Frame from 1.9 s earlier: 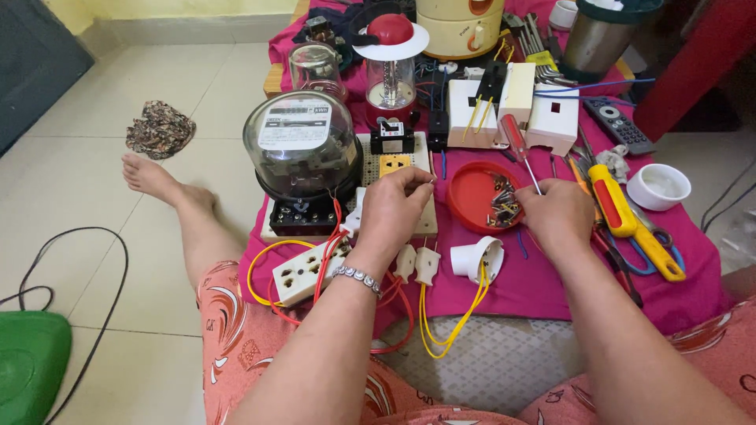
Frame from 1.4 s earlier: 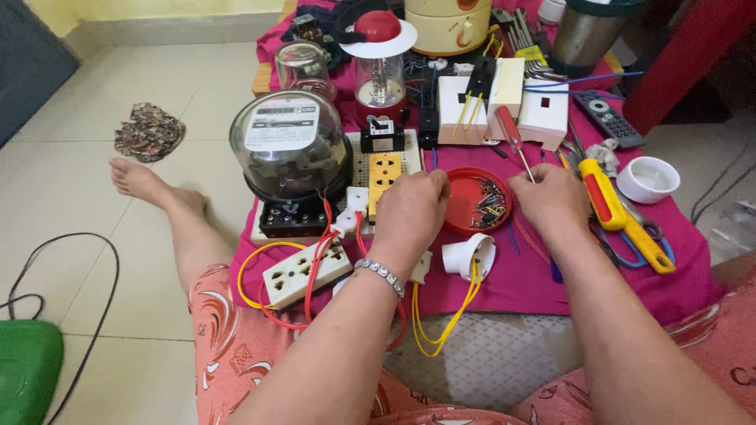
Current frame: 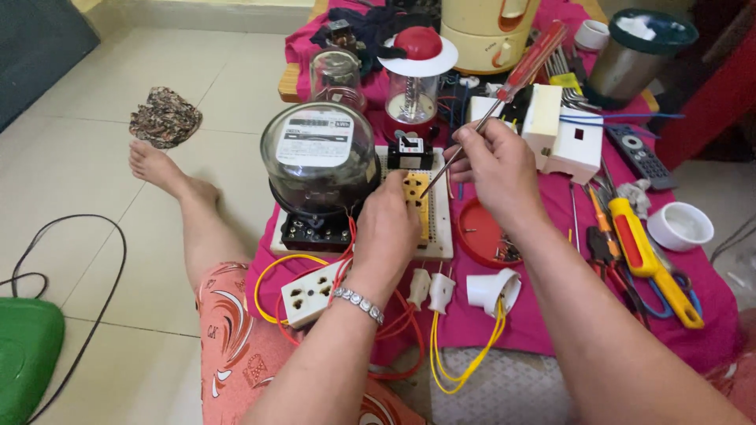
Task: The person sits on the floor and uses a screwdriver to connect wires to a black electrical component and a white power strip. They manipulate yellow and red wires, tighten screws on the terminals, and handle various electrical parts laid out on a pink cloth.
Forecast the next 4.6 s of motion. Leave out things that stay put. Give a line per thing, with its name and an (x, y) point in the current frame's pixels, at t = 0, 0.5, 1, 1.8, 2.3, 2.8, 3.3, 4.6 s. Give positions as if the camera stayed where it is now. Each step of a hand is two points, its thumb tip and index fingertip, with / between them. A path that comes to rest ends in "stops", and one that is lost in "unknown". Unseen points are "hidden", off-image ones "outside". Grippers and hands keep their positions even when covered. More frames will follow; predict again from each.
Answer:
red-handled screwdriver: (496, 106) (459, 94) (423, 103) (418, 84) (413, 101) (401, 102) (407, 87) (410, 88)
left hand: (407, 208)/(406, 176) (403, 204)/(397, 174) (403, 203)/(397, 173) (411, 176)/(409, 183) stops
right hand: (466, 132)/(458, 138) (433, 126)/(426, 133) (412, 137)/(405, 137) (389, 46)/(413, 16) outside/(402, 38) (372, 0)/(380, 45) (390, 84)/(405, 76) (403, 100)/(411, 38)

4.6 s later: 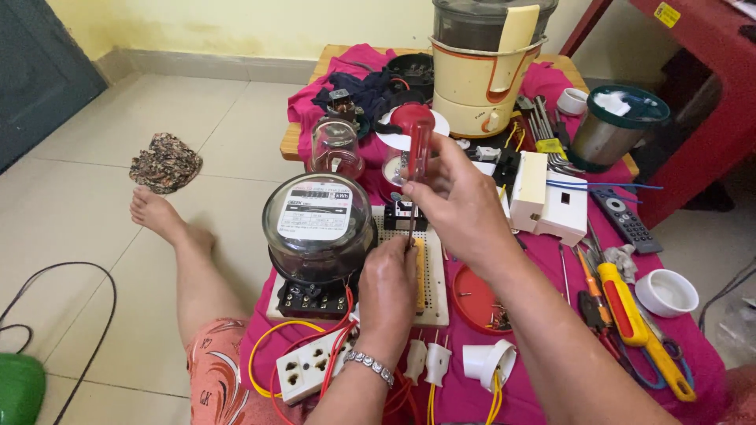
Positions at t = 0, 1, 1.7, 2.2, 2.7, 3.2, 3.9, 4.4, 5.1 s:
red-handled screwdriver: (416, 179) (414, 182) (415, 186) (415, 185) (418, 183) (427, 182) (431, 184) (430, 183) (422, 181)
right hand: (409, 190)/(418, 136) (414, 188)/(422, 130) (408, 191)/(412, 150) (408, 188)/(412, 151) (415, 189)/(425, 132) (423, 187)/(427, 144) (422, 186)/(428, 151) (423, 184)/(426, 145) (412, 189)/(429, 134)

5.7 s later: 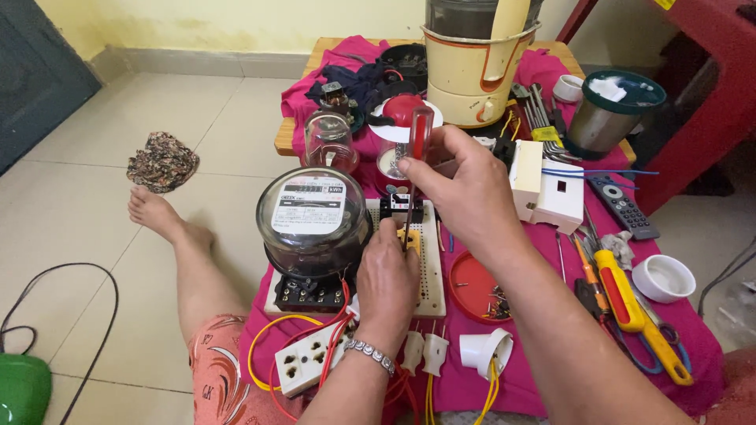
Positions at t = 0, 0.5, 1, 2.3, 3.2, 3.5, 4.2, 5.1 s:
red-handled screwdriver: (415, 171) (429, 173) (436, 176) (438, 174) (481, 177) (487, 178) (459, 182) (443, 184)
left hand: (407, 253)/(398, 232) (404, 253)/(397, 230) (406, 254)/(396, 228) (407, 254)/(398, 232) (402, 244)/(405, 235) (395, 249)/(397, 244) (396, 255)/(395, 254) (403, 258)/(396, 252)
right hand: (406, 170)/(411, 146) (418, 173)/(420, 148) (427, 171)/(427, 143) (433, 172)/(438, 117) (478, 172)/(495, 125) (489, 167)/(510, 125) (454, 176)/(470, 129) (450, 198)/(432, 129)

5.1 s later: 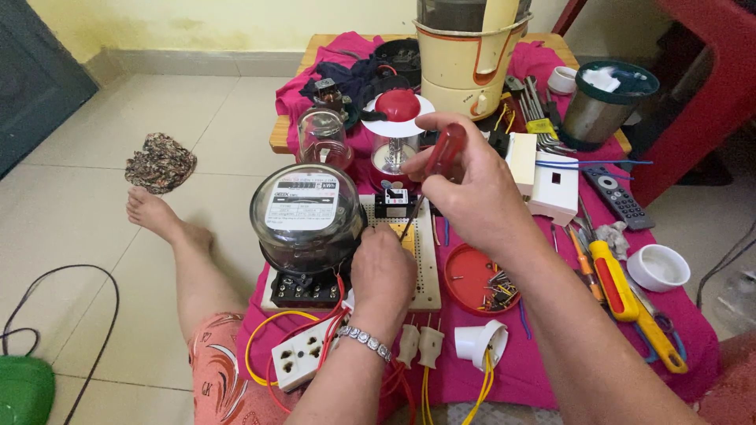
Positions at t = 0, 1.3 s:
red-handled screwdriver: (432, 177) (463, 171)
right hand: (440, 190)/(421, 122) (470, 173)/(467, 117)

